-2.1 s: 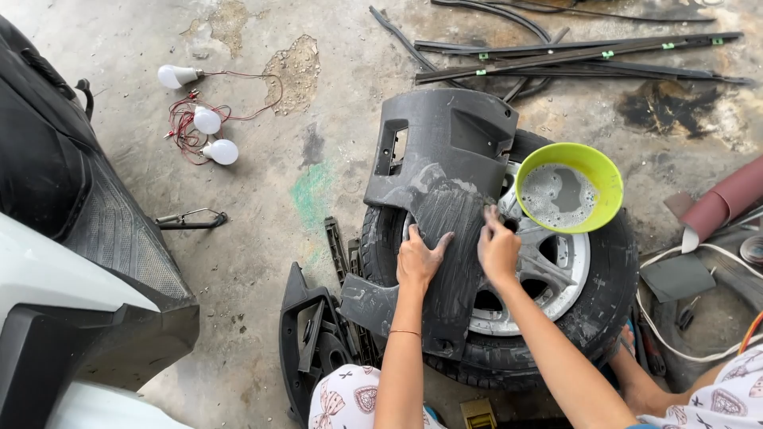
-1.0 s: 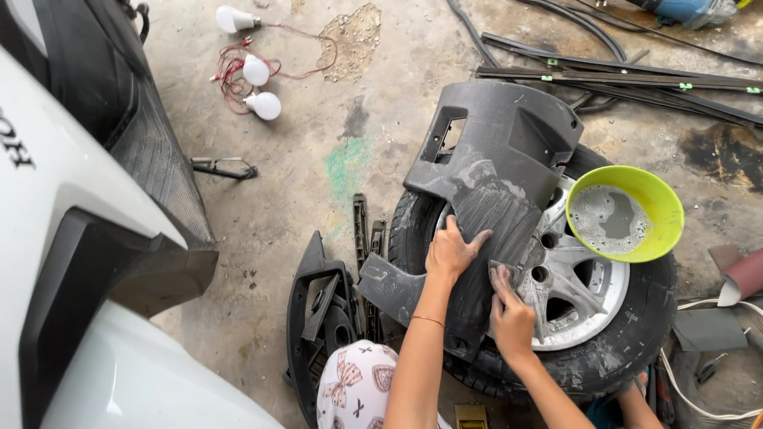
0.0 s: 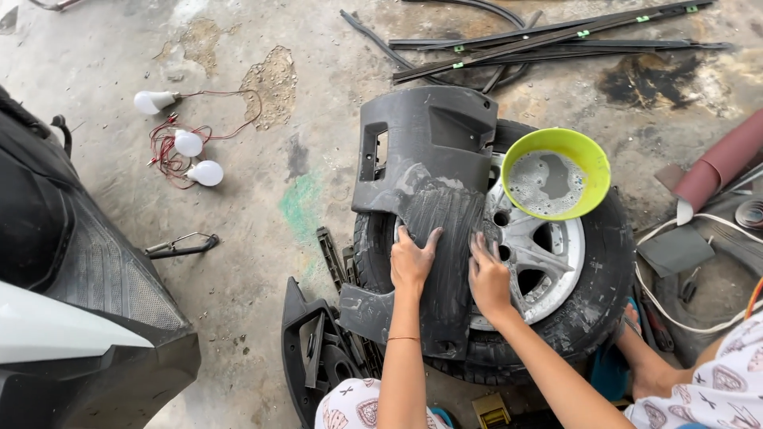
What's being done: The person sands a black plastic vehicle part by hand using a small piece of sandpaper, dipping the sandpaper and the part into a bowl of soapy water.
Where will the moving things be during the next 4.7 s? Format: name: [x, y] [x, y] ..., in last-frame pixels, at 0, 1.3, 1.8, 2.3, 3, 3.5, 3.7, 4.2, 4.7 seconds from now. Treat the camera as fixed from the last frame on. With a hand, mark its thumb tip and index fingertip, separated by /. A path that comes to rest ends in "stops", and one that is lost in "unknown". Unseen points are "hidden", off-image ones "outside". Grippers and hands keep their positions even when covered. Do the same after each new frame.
small piece of sandpaper: [484, 242] [463, 261] [451, 260] [448, 252] [449, 249] [442, 222] [438, 248] [441, 247] [446, 240]
left hand: [439, 233]/[408, 232] [427, 265]/[413, 241] [392, 281]/[393, 282] [396, 273]/[400, 281] stops
right hand: [473, 257]/[471, 238] [462, 278]/[456, 258] [456, 279]/[444, 262] [451, 269]/[440, 258] [455, 266]/[442, 257] [445, 238]/[435, 226] [447, 265]/[441, 258] [427, 275]/[447, 250] [446, 265]/[447, 260]

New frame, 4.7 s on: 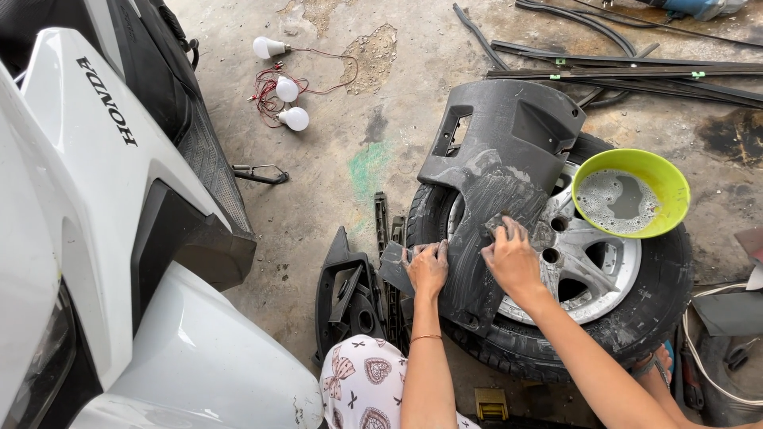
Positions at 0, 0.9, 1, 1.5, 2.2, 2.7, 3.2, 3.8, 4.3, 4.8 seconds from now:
small piece of sandpaper: [501, 225] [510, 226] [511, 226] [516, 226] [482, 304] [500, 280] [538, 268] [481, 291] [487, 291] [486, 309]
left hand: [444, 241]/[445, 250] [444, 243]/[445, 251] [442, 244]/[443, 253] [442, 243]/[442, 252] [456, 251]/[438, 238] [460, 252]/[440, 239] [461, 253]/[440, 239] [458, 245]/[437, 232] [463, 250]/[440, 237] [464, 256]/[440, 241]
right hand: [494, 248]/[496, 244] [466, 301]/[449, 285] [470, 258]/[456, 241] [498, 239]/[505, 215] [484, 333]/[480, 297] [494, 304]/[496, 269] [535, 281]/[536, 262] [490, 320]/[472, 291] [499, 317]/[482, 284] [497, 331]/[479, 302]

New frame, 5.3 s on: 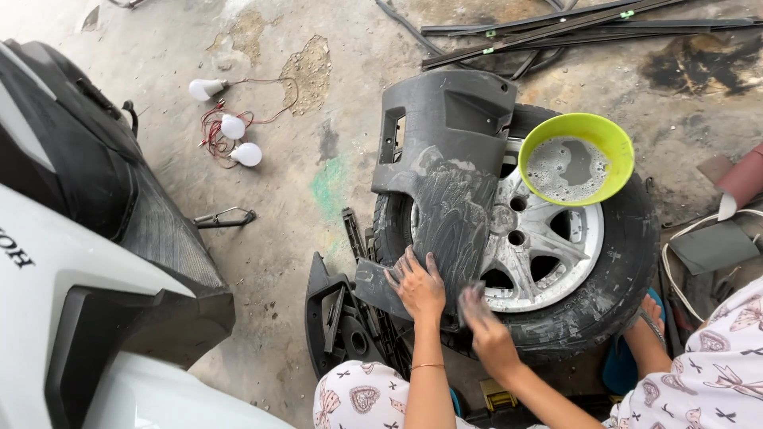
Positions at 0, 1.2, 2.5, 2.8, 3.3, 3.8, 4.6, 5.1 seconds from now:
small piece of sandpaper: [471, 298] [493, 217] [456, 266] [482, 195] [486, 206] [484, 219] [512, 279] [514, 284]
left hand: [430, 255]/[408, 247] [426, 252]/[404, 241] [418, 252]/[413, 241] [419, 249]/[417, 241] [418, 249]/[417, 241] [427, 248]/[416, 233] [427, 265]/[399, 260] [482, 290]/[484, 253]
right hand: [489, 321]/[465, 298] [486, 243]/[474, 208] [481, 300]/[448, 270] [485, 217]/[468, 191] [486, 225]/[473, 199] [486, 238]/[472, 211] [522, 288]/[518, 270] [524, 290]/[519, 272]

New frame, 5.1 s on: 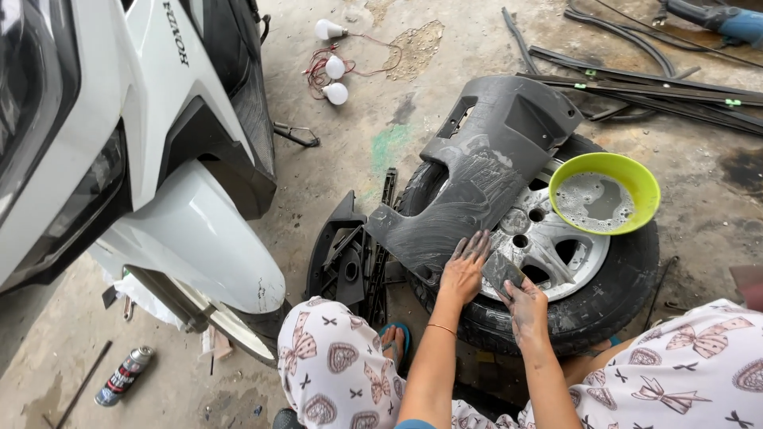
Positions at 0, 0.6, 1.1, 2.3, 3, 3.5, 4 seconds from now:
black plastic vehicle panel: [488, 173] [476, 159] [486, 157] [495, 163] [498, 156] [494, 155] [497, 163]
small piece of sandpaper: [502, 274] [531, 255] [531, 234] hidden [452, 212] [459, 220] [468, 225]
left hand: [473, 269]/[490, 239] [444, 203]/[418, 196] [476, 214]/[461, 192] [392, 246]/[389, 252] [407, 241]/[404, 247] [435, 198]/[429, 190] [482, 188]/[471, 189]
right hand: [507, 281]/[511, 267] [534, 267]/[550, 264] [535, 236]/[543, 239] [417, 255]/[415, 228] [450, 237]/[445, 215] [449, 243]/[447, 221] [458, 249]/[458, 226]

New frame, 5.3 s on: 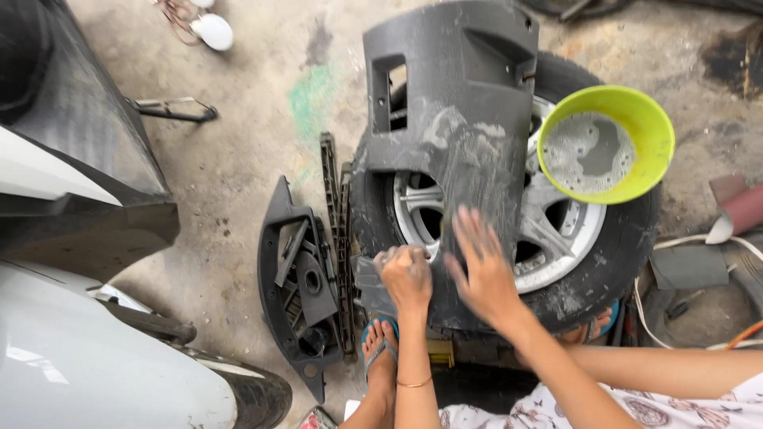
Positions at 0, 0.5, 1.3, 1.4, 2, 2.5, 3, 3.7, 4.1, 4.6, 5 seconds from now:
small piece of sandpaper: hidden hidden hidden hidden [498, 209] [506, 202] [505, 210] [500, 206] [460, 241] [447, 288] [446, 275]
left hand: [416, 245]/[425, 264] [406, 245]/[417, 263] [444, 216]/[445, 230] [446, 206]/[444, 223] [437, 217]/[443, 209] [431, 218]/[435, 206] [432, 206]/[438, 204] [432, 231]/[443, 207] [447, 200]/[447, 207] [386, 199]/[438, 213] [387, 195]/[441, 211]
right hand: [442, 258]/[450, 216] [435, 291]/[437, 249] [462, 245]/[467, 213] [460, 290]/[464, 256] [484, 228]/[495, 197] [495, 218]/[508, 194] [499, 218]/[520, 208] [489, 230]/[489, 200] [468, 254]/[453, 228] [461, 293]/[436, 280] [456, 280]/[431, 271]

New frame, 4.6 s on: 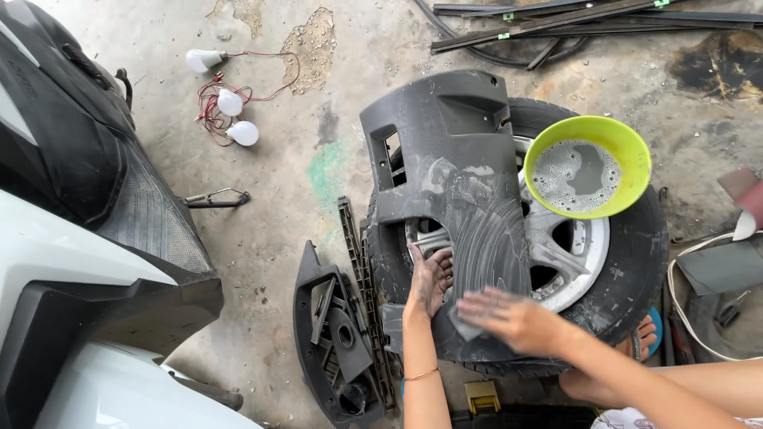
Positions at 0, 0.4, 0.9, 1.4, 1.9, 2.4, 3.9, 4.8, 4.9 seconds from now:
small piece of sandpaper: [472, 319] [469, 307] [484, 236] [516, 207] [514, 212] [518, 212] [474, 266] [475, 346] [474, 313]
left hand: [404, 245]/[455, 251] [404, 242]/[457, 248] [426, 245]/[455, 247] [471, 247]/[445, 237] [468, 240]/[441, 241] [461, 240]/[445, 239] [464, 235]/[459, 240] [420, 280]/[423, 302] [422, 280]/[425, 299]
right hand: [487, 323]/[460, 313] [479, 310]/[453, 304] [498, 252]/[475, 240] [513, 227]/[508, 200] [502, 234]/[511, 204] [508, 233]/[515, 204] [484, 275]/[464, 263] [487, 358]/[460, 353] [486, 322]/[461, 314]

